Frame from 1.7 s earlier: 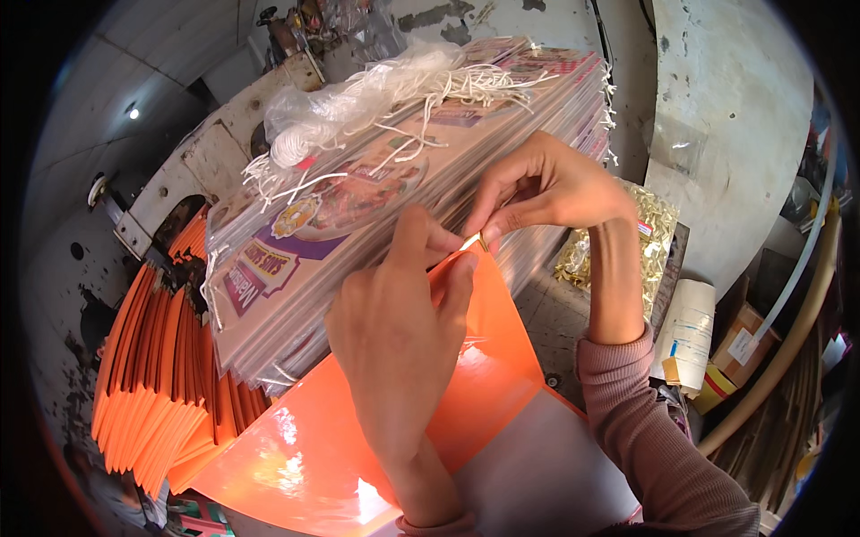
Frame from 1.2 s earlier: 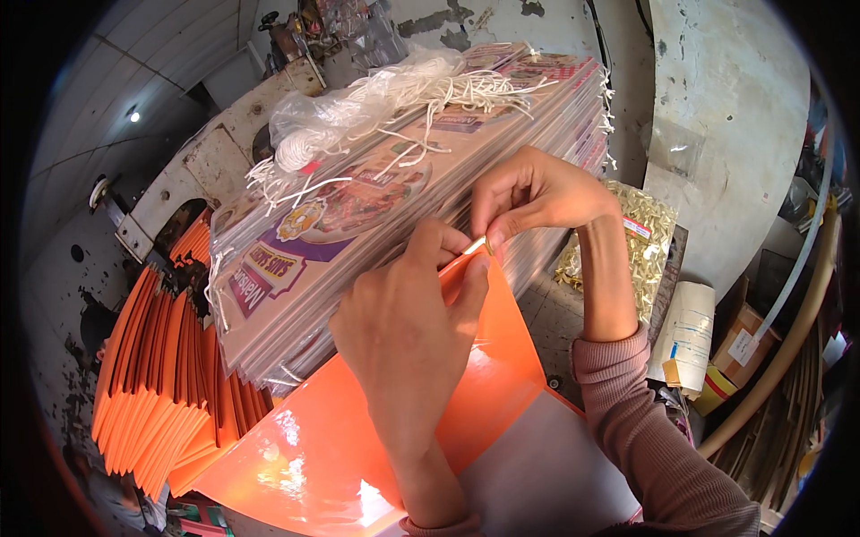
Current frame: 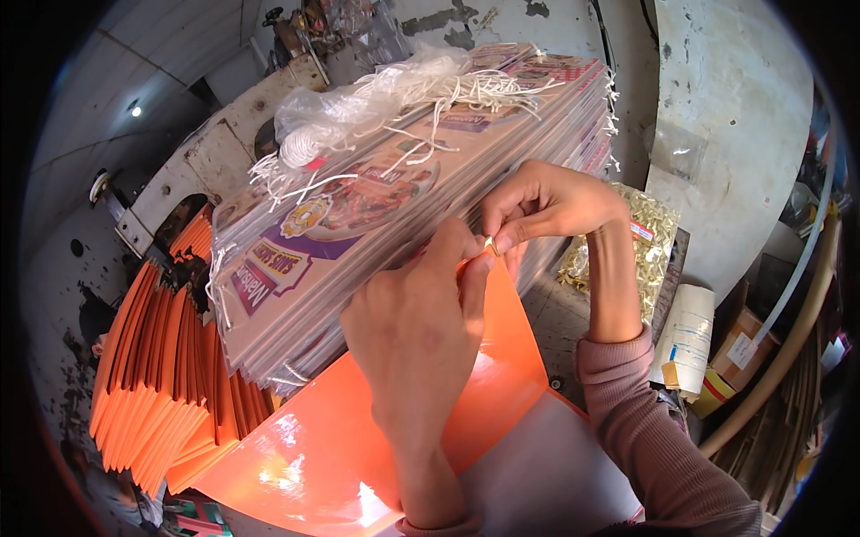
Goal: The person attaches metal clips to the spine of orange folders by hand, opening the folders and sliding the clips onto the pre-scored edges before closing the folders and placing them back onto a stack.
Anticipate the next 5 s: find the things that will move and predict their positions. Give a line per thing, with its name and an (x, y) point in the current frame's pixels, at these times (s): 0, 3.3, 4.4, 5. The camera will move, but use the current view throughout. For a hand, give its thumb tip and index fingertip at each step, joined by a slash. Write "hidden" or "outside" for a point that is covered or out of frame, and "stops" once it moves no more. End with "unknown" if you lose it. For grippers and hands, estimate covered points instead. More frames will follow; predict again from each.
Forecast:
orange folder with gray inner sleeves: (481, 409) (344, 532) outside (348, 518)
small gold metal corner clip: hidden hidden (264, 512) (197, 466)
left hand: (482, 256)/(465, 263) (162, 509)/(171, 495) (258, 517)/(240, 503) (196, 476)/(187, 465)
right hand: (498, 250)/(502, 248) (569, 290)/(563, 287) outside/(341, 458) (461, 232)/(446, 190)

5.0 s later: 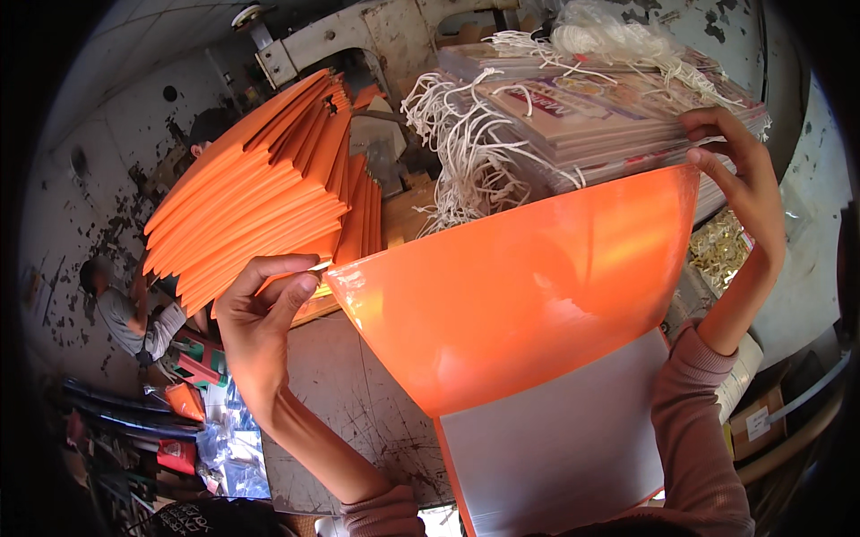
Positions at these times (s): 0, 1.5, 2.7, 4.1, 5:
orange folder with gray inner sleeves: (540, 349) (537, 351) (532, 359) (525, 361) (528, 365)
small gold metal corner clip: (320, 267) (323, 276) (332, 273) (330, 283) (338, 281)
left hand: (312, 278)/(303, 264) (317, 289)/(306, 274) (323, 274)/(316, 269) (323, 286)/(314, 284) (332, 314)/(323, 285)
right hand: (692, 154)/(687, 125) (691, 163)/(698, 158) (428, 259)/(444, 245) (416, 268)/(430, 259) (401, 284)/(420, 262)

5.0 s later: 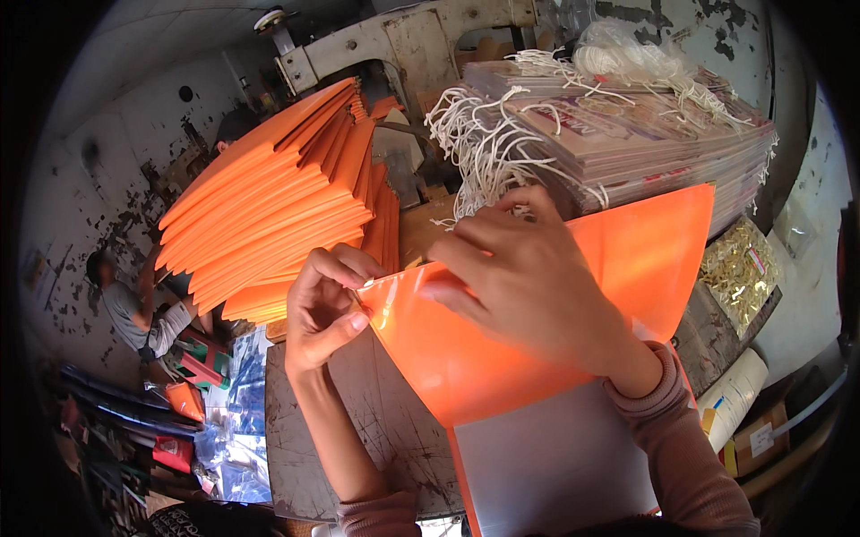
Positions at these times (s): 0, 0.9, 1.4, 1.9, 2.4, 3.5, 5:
orange folder with gray inner sleeves: (551, 373) (561, 340) (541, 387) (532, 384) (529, 384) (540, 388) (561, 388)
left hand: (355, 319)/(346, 289) (345, 301)/(347, 295) (354, 320)/(365, 267) (358, 296)/(389, 286) (360, 297)/(395, 300) (340, 289)/(353, 285) (340, 283)/(361, 263)
right hand: (428, 291)/(448, 270) (382, 303)/(399, 295) (402, 302)/(401, 272) (406, 300)/(364, 272) (404, 309)/(374, 295) (416, 298)/(398, 280) (424, 301)/(394, 269)

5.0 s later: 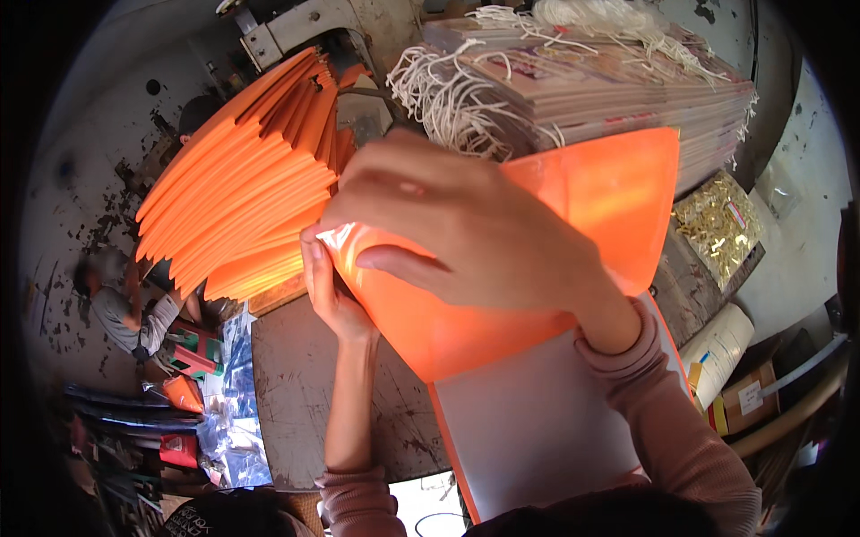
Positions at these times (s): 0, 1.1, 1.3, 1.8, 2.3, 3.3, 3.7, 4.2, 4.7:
orange folder with gray inner sleeves: (531, 333) (545, 306) (545, 311) (552, 311) (550, 307) (543, 305) (531, 304) (575, 403) (570, 412)
left hand: (311, 244)/(330, 223) (317, 430)/(314, 415) (295, 436)/(279, 424) (292, 431)/(268, 422) unknown
right hand: (383, 249)/(351, 219) (670, 391)/(676, 359) (663, 388)/(669, 356) (657, 388)/(664, 356) (654, 391)/(662, 359) (633, 405)/(642, 373) (619, 456)/(614, 424) (610, 461)/(602, 440) (625, 474)/(613, 439)

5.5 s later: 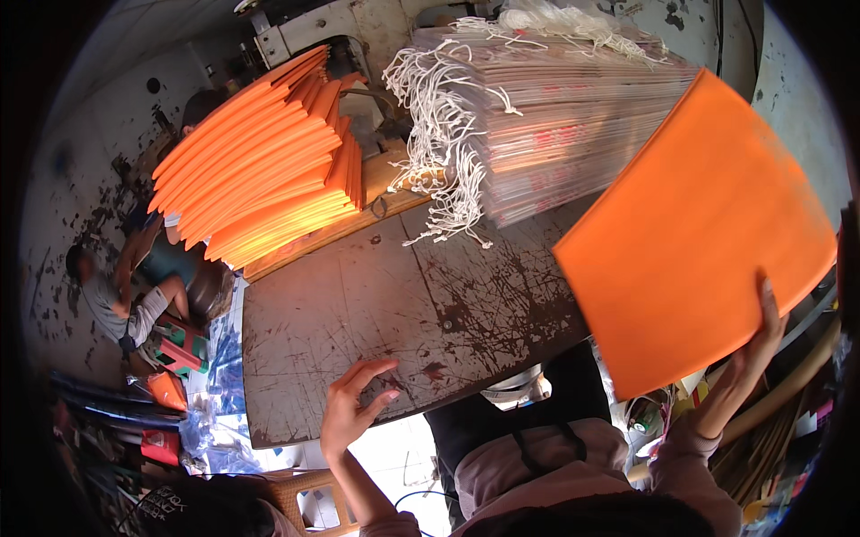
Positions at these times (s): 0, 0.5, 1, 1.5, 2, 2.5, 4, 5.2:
orange folder with gray inner sleeves: (699, 235) (568, 317) (555, 337) (552, 338) (554, 336) (549, 336) (518, 259) (518, 251)
left hand: (402, 396)/(393, 364) (411, 410)/(404, 380) (458, 422)/(463, 386) (458, 432)/(479, 383) (458, 413)/(455, 379) (441, 419)/(440, 385) (421, 276)/(411, 277) (409, 276)/(404, 289)
right hand: (764, 282)/(762, 265) (606, 373)/(598, 338) (555, 419)/(541, 400) (555, 444)/(547, 404) (706, 300)/(667, 315) (702, 325)/(665, 319) (641, 204)/(639, 196) (610, 93)/(601, 73)

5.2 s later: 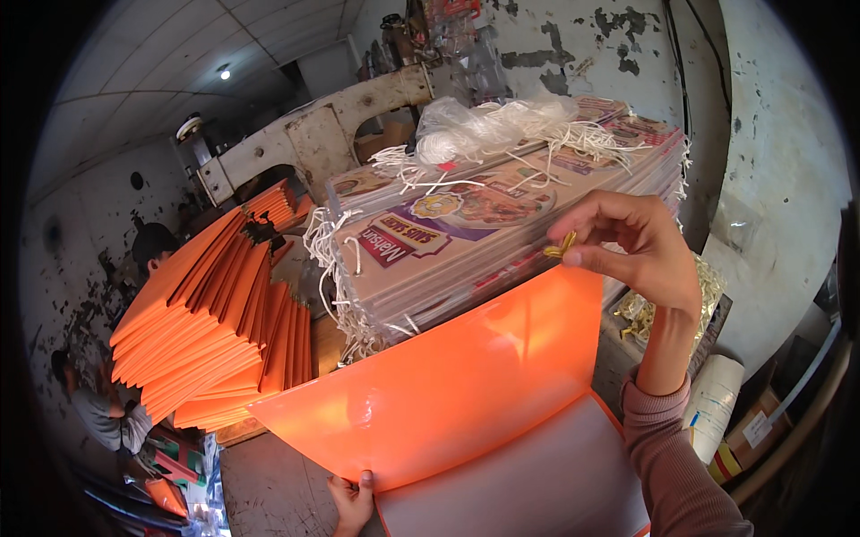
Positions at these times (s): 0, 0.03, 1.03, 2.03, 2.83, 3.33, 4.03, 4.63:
orange folder with gray inner sleeves: (484, 423) (484, 423) (482, 425) (483, 426) (544, 415) (551, 396) (544, 401) (543, 398)
small gold metal corner clip: (562, 246) (563, 244) (599, 241) (597, 246) (596, 248) (595, 254) (602, 258) (596, 255)
left hand: (366, 471)/(366, 475) (366, 471)/(366, 474) (358, 474)/(359, 476) (355, 473)/(357, 475) (577, 295)/(561, 258) (583, 266)/(573, 262) (587, 268)/(576, 260) (577, 268)/(567, 264)
right hand: (569, 258)/(554, 229) (571, 258)/(557, 231) (609, 246)/(602, 235) (605, 246)/(596, 238) (605, 252)/(597, 238) (609, 256)/(602, 244) (612, 256)/(609, 246) (601, 260)/(599, 247)

